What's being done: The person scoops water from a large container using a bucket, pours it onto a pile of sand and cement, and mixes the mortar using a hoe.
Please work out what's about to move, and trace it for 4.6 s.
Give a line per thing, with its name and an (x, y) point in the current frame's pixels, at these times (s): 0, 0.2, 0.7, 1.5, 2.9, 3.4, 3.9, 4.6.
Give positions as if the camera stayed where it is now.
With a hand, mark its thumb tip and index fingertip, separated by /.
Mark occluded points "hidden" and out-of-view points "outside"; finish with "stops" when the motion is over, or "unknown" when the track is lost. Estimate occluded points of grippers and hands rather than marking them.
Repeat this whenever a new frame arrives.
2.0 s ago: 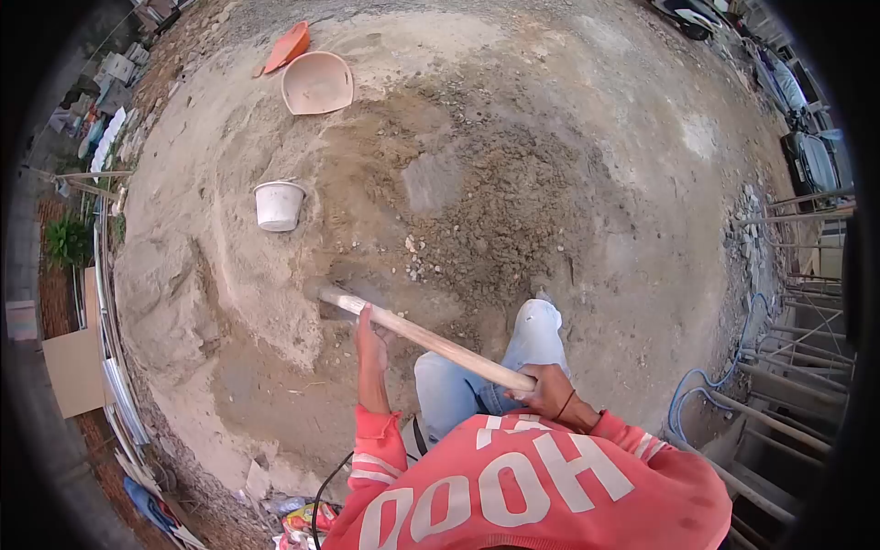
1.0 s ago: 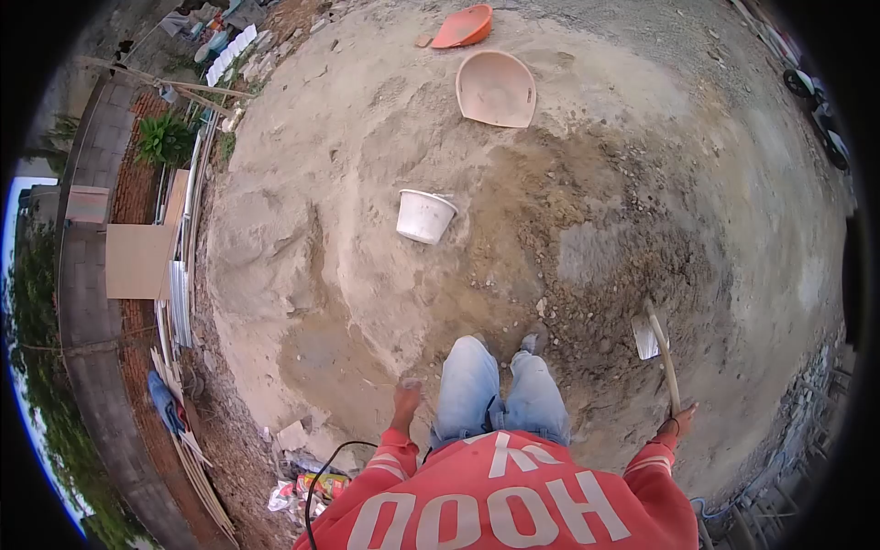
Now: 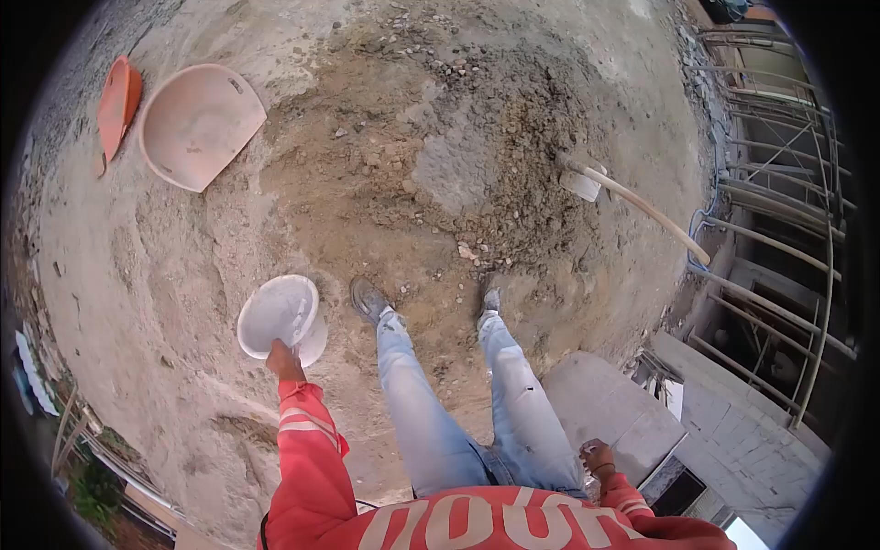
white plastic bucket: (282, 320) (300, 309) (660, 333) (666, 408) (675, 482) (633, 459) (635, 437) (667, 473)
left hand: (277, 342)/(282, 343) (306, 355)/(305, 354) (653, 374)/(649, 353) (656, 376)/(655, 351) (656, 375)/(655, 357) (658, 405)/(656, 389) (649, 420)/(646, 407) (640, 388)/(634, 382)
right hand: (582, 452)/(583, 449) (589, 421)/(596, 417) (689, 382)/(671, 367) (662, 446)/(655, 447) (677, 512)/(670, 516) (647, 467)/(646, 470) (644, 456)/(641, 459) (675, 498)/(668, 500)

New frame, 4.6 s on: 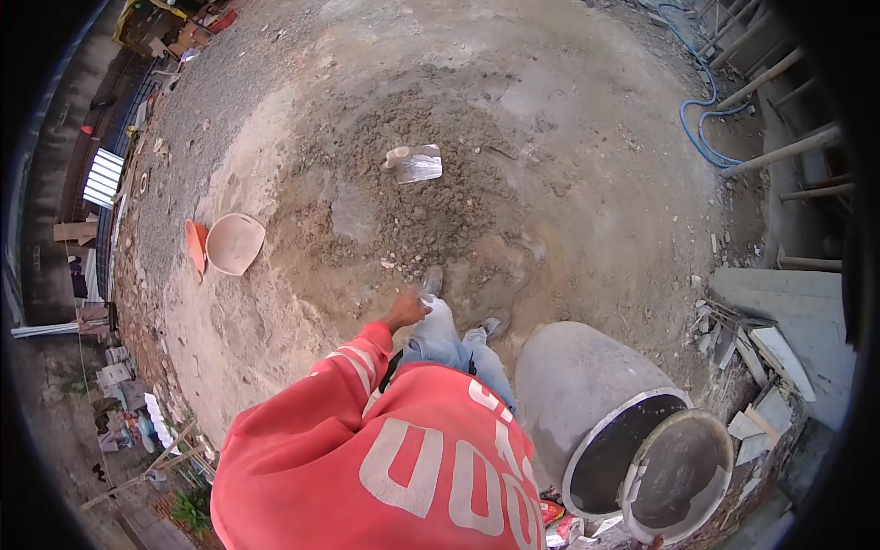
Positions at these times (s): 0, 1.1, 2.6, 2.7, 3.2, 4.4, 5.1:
white plastic bucket: (677, 476) (493, 208) (474, 238) (468, 227) (486, 258) (506, 271) (520, 289)
left hand: (428, 310)/(426, 306) (322, 291)/(323, 293) (334, 271)/(335, 273) (335, 266)/(336, 267) (335, 274)/(337, 277) (334, 264)/(336, 265) (342, 264)/(345, 262)
right hand: (660, 525)/(653, 526) (495, 237)/(497, 238) (480, 253)/(487, 255) (469, 248)/(475, 249) (483, 277)/(490, 279) (501, 267)/(513, 277) (532, 297)/(534, 306)

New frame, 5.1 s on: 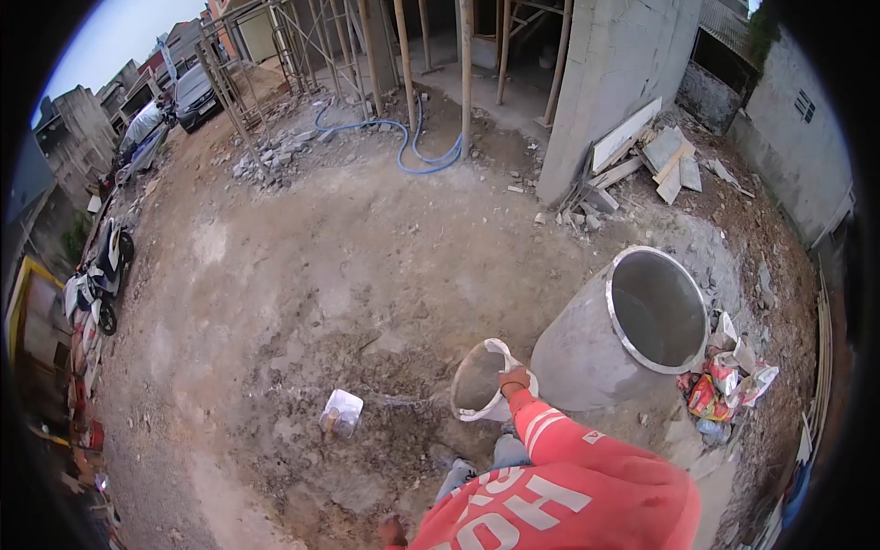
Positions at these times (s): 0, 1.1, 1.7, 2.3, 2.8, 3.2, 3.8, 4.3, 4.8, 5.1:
hoe with wooden handle: (337, 415) (337, 415) (337, 415) (337, 415) (337, 432) (360, 430) (352, 434) (361, 463) (269, 432) (361, 417)
white plastic bucket: (488, 381) (535, 425) (544, 429) (554, 458) (481, 471) stops
left hand: (395, 513)/(394, 511) (440, 450)/(437, 449) (432, 480)/(427, 477) (364, 499)/(372, 495) (324, 434)/(332, 423) (354, 408)/(355, 414) (340, 424)/(340, 428) (350, 466)/(350, 469) (263, 418)/(264, 422) (350, 408)/(351, 411)
right hand: (497, 373)/(506, 373) (572, 406)/(579, 409) (580, 429)/(585, 432) (551, 453)/(555, 451) (328, 426)/(324, 419) (419, 433)/(415, 424) (384, 462)/(382, 454) (403, 507)/(402, 498) (324, 436)/(318, 429) (390, 424)/(388, 417)

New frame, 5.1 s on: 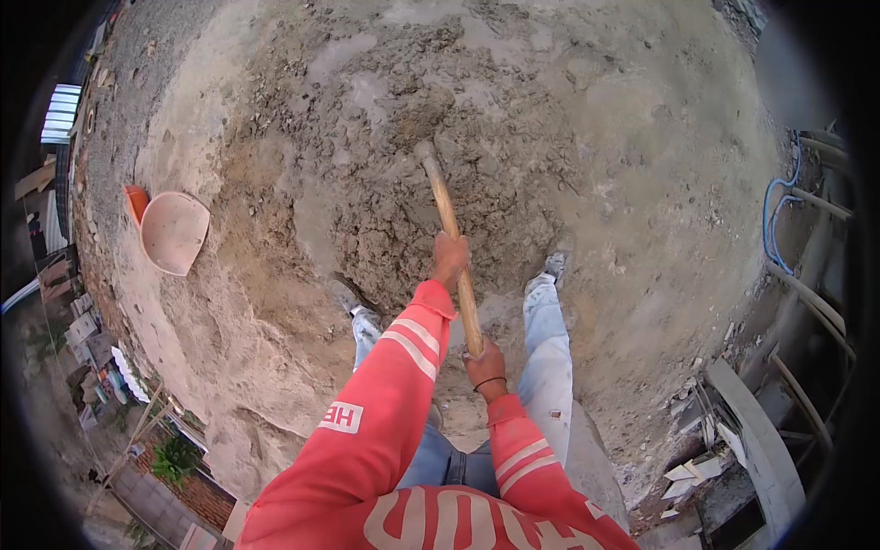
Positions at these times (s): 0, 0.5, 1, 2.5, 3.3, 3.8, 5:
hoe with wooden handle: (448, 227) (347, 154) (412, 158) (487, 102) (260, 129) (394, 200) (485, 206)
left hand: (462, 238)/(458, 240) (352, 198)/(334, 187) (426, 165)/(413, 163) (509, 100)/(505, 105) (255, 148)/(238, 146) (410, 192)/(407, 197) (514, 217)/(509, 214)
right hand: (461, 358)/(471, 342) (396, 325)/(400, 304) (444, 261)/(454, 246) (477, 221)/(486, 211) (316, 254)/(320, 234) (446, 300)/(455, 282) (490, 256)/(498, 252)

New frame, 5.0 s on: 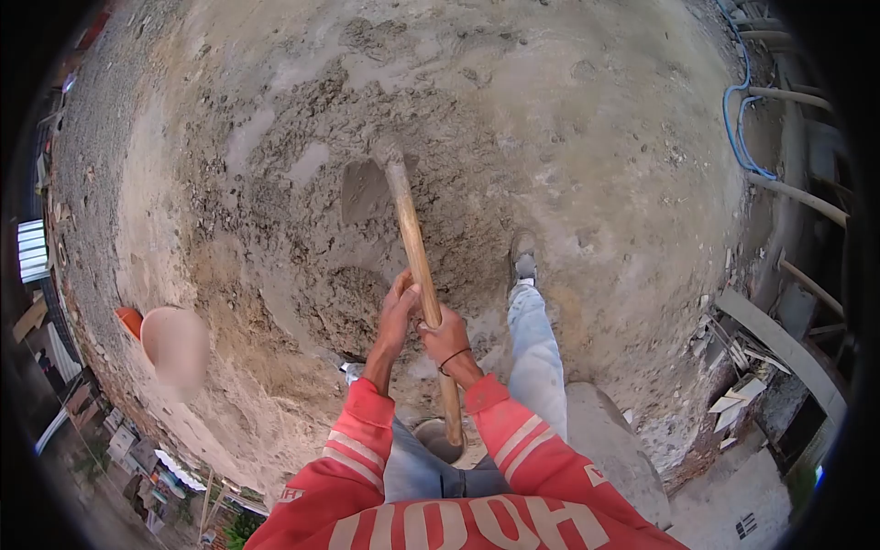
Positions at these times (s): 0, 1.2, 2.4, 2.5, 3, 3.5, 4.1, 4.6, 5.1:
hoe with wooden handle: (415, 254) (405, 250) (565, 223) (539, 226) (392, 326) (399, 317) (475, 300) (379, 358) (347, 352)
left hand: (421, 286)/(421, 277) (411, 317)/(408, 317) (530, 302)/(522, 285) (503, 315)/(494, 300) (331, 399)/(328, 384) (321, 439)/(316, 425) (441, 382)/(432, 369) (322, 426)/(320, 411) (303, 449)/(300, 435)
right hand: (418, 321)/(427, 312) (398, 259)/(407, 264) (558, 211)/(554, 217) (533, 222)/(529, 227) (394, 311)/(391, 314) (356, 352)/(371, 349) (473, 295)/(470, 299) (404, 315)/(405, 322) (322, 362)/(328, 364)

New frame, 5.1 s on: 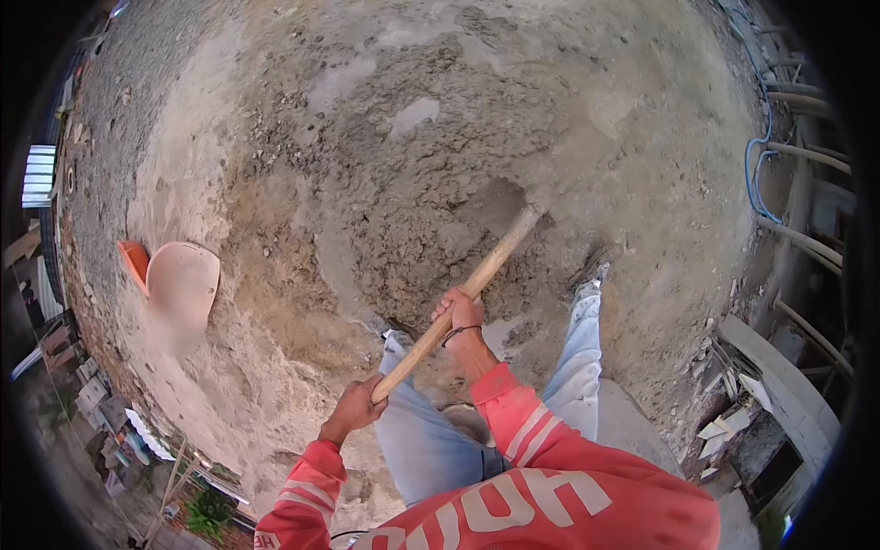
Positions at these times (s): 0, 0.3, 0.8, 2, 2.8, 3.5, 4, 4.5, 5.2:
hoe with wooden handle: (477, 280) (577, 118) (479, 183) hidden (482, 137) (490, 179) (558, 58) (504, 151) (470, 250)
left hand: (386, 399)/(385, 382) (512, 245)/(506, 226) (462, 283)/(453, 272) (549, 100)/(536, 103) (483, 226)/(473, 222) (470, 335)/(462, 327) (584, 116)/(570, 116) (516, 233)/(508, 236) (423, 406)/(417, 398)
right hand: (450, 288)/(455, 291) (546, 128)/(557, 125) (462, 199)/(469, 201) (517, 60)/(521, 62) (467, 169)/(483, 161) (466, 254)/(476, 244) (544, 76)/(562, 56) (493, 184)/(513, 163) (436, 313)/(448, 302)

